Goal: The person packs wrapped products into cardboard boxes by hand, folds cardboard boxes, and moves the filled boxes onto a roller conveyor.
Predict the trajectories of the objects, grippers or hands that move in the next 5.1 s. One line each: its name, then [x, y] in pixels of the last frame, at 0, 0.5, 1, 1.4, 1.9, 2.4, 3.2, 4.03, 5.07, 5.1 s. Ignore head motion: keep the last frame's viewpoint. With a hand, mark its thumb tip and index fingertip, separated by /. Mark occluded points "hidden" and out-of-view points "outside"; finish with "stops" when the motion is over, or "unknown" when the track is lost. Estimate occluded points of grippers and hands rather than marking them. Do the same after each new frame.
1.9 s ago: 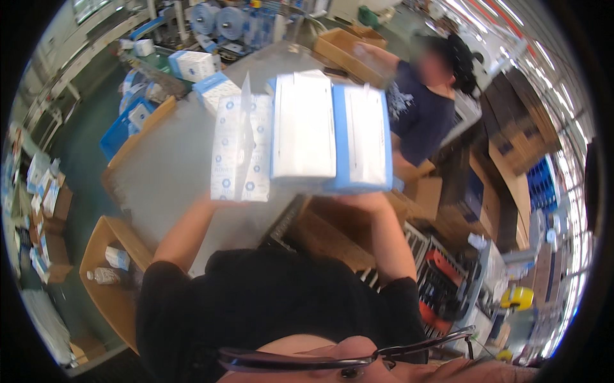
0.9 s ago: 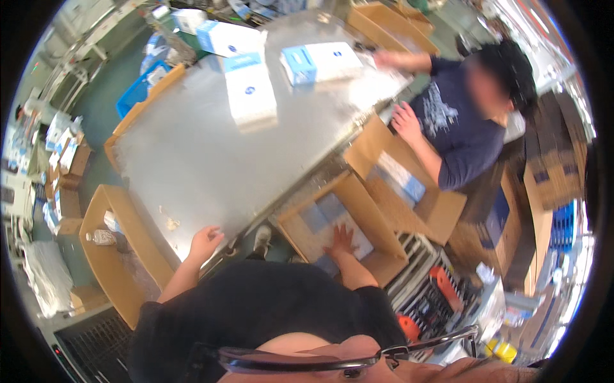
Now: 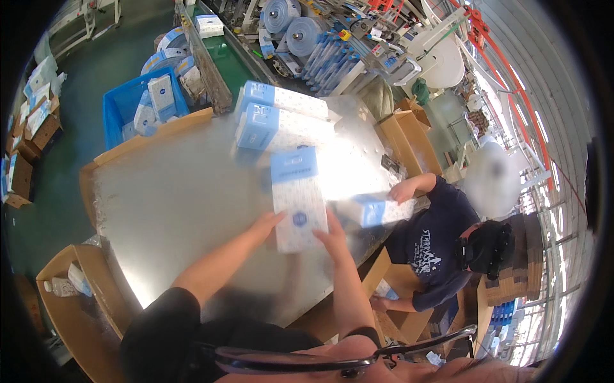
blue-and-white tissue pack: [298, 199] [308, 228] [299, 216] [301, 290] [333, 302] [396, 369] [353, 340] [341, 336] stops
pair of blue-and-white tissue packs: [285, 119] [290, 124] [291, 168] [253, 268] [271, 304] [351, 372] [332, 340] [326, 348] stops
patterned cardboard box: [321, 321] [321, 321] [321, 321] [321, 321] [321, 321] [321, 321] [321, 321] [321, 321] [318, 334] [318, 333]
left hand: [283, 212]/[287, 216] [277, 118]/[281, 83] [289, 174]/[282, 147] [238, 285]/[237, 243] [242, 305]/[241, 278] [318, 375]/[315, 368] [100, 298]/[97, 295] [138, 336]/[136, 327] [305, 374]/[310, 361] [308, 374]/[312, 361]
right hand: [313, 232]/[323, 211] [315, 260]/[332, 226] [319, 229]/[333, 225] [293, 315]/[296, 298] [324, 331]/[326, 289] outside/[404, 356] [339, 326]/[358, 315] [307, 365]/[312, 362] [338, 344]/[338, 341] [340, 342]/[340, 339]

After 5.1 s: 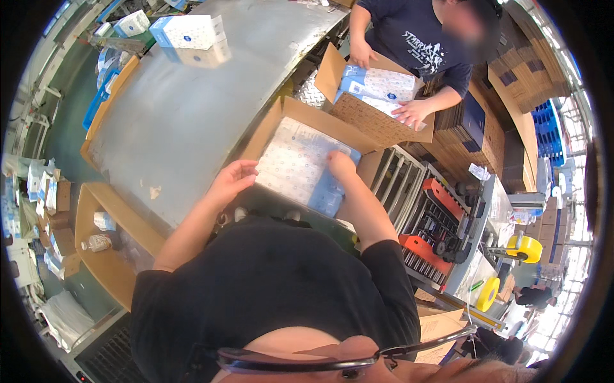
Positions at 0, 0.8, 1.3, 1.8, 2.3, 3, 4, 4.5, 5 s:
patterned cardboard box: [312, 168] [310, 161] [307, 165] [344, 177] [353, 178] [355, 179] [409, 185] [452, 206] [462, 229]
left hand: [253, 177]/[257, 163] [264, 177]/[288, 162] [269, 143]/[266, 134] [300, 151]/[293, 138] [307, 147]/[301, 134] [310, 147]/[304, 135] [353, 171]/[339, 162] [409, 186]/[404, 171] [420, 195]/[411, 202]
right hand: [325, 159]/[328, 158] [321, 174]/[327, 153] [306, 189]/[325, 170] [333, 197]/[352, 185] [332, 196]/[351, 184] [334, 197]/[354, 184] [381, 197]/[396, 186] [426, 207]/[437, 203] [387, 237]/[408, 232]

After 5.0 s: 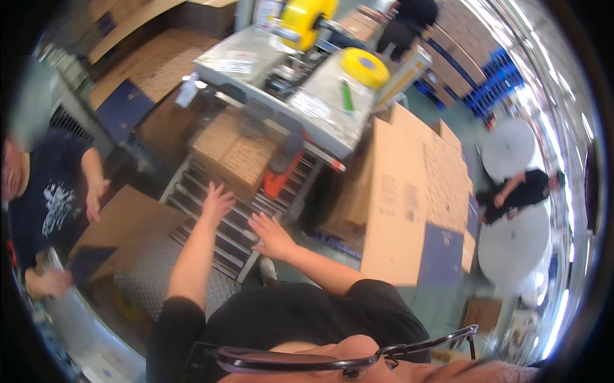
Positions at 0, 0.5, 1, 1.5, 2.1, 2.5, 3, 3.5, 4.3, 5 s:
brown and navy cardboard box: [417, 206] [419, 210] [349, 313] [196, 336] [184, 332] [210, 317] [189, 312] [194, 308] [172, 315] [166, 327]
left hand: [212, 182]/[224, 184] [202, 325]/[194, 317] [238, 375]/[224, 368] [149, 366]/[137, 363] outside/[165, 372] [225, 345]/[210, 328] [181, 344]/[162, 337] [166, 353]/[171, 335] [167, 351]/[166, 352] [145, 381]/outside
right hand: [256, 249]/[251, 221] [393, 269]/[398, 254] outside [213, 311]/[188, 306] [215, 332]/[221, 324] [193, 282]/[173, 275] [206, 259]/[204, 241] [221, 279]/[206, 264] [211, 342]/[187, 341] [207, 332]/[200, 328]

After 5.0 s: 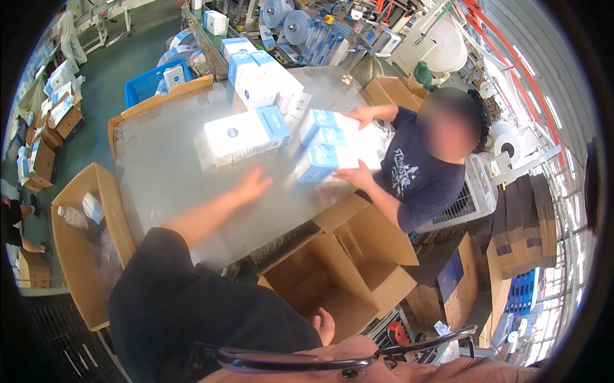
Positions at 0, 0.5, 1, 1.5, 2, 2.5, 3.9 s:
blue-and-white tissue pack: [245, 134] [254, 149] [295, 181] [305, 179] [262, 218] [281, 206] [313, 273]
pair of blue-and-white tissue packs: [264, 81] [264, 81] [248, 87] [260, 129] [215, 197] [233, 185] [296, 279]
left hand: [270, 182]/[264, 169] [248, 167]/[248, 155] [300, 108]/[299, 99] [284, 148]/[290, 136] [213, 164]/[209, 146] [198, 198]/[212, 177] [194, 256]/[189, 248]
right hand: [317, 317]/[320, 311] [281, 213]/[291, 203] [295, 185]/[322, 182] [294, 197]/[316, 179] [254, 225]/[256, 225] [268, 238]/[271, 217] [311, 255]/[328, 243]

